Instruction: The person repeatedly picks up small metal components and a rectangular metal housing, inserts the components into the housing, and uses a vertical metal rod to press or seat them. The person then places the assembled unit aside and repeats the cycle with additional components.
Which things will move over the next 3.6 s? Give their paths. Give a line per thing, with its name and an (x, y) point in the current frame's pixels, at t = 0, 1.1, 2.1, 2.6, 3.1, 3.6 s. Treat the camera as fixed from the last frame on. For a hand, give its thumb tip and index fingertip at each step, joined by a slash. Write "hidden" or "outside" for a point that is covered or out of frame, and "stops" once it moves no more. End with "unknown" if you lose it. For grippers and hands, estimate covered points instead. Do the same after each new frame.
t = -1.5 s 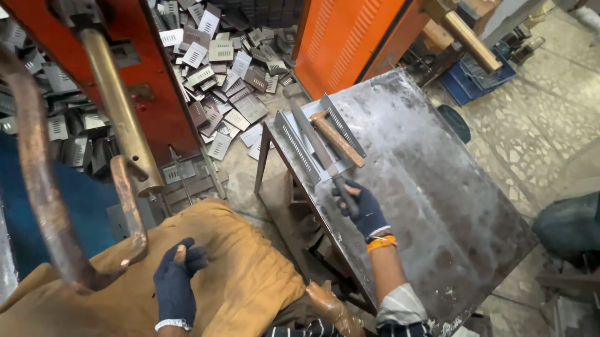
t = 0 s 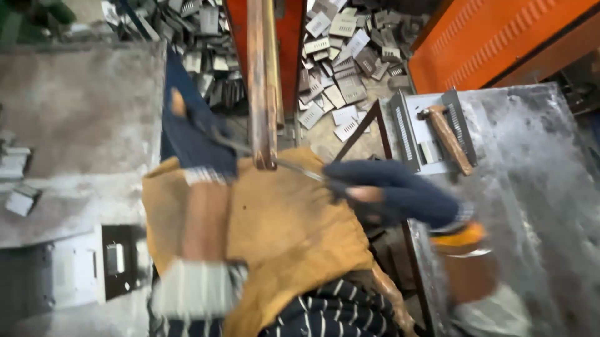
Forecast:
flat metal file with black handle: (284, 165) (309, 161) (317, 199) (268, 185) (271, 187) (368, 229)
left hand: (180, 107)/(199, 130) (183, 188)/(207, 178) (203, 189)/(218, 191) (210, 146)/(219, 156) (195, 148)/(205, 154) (295, 184)/(313, 184)
right hand: (356, 192)/(327, 165) (413, 138)/(372, 115) (429, 203)/(398, 175) (376, 205)/(346, 207) (351, 234)/(333, 229) (423, 289)/(408, 253)

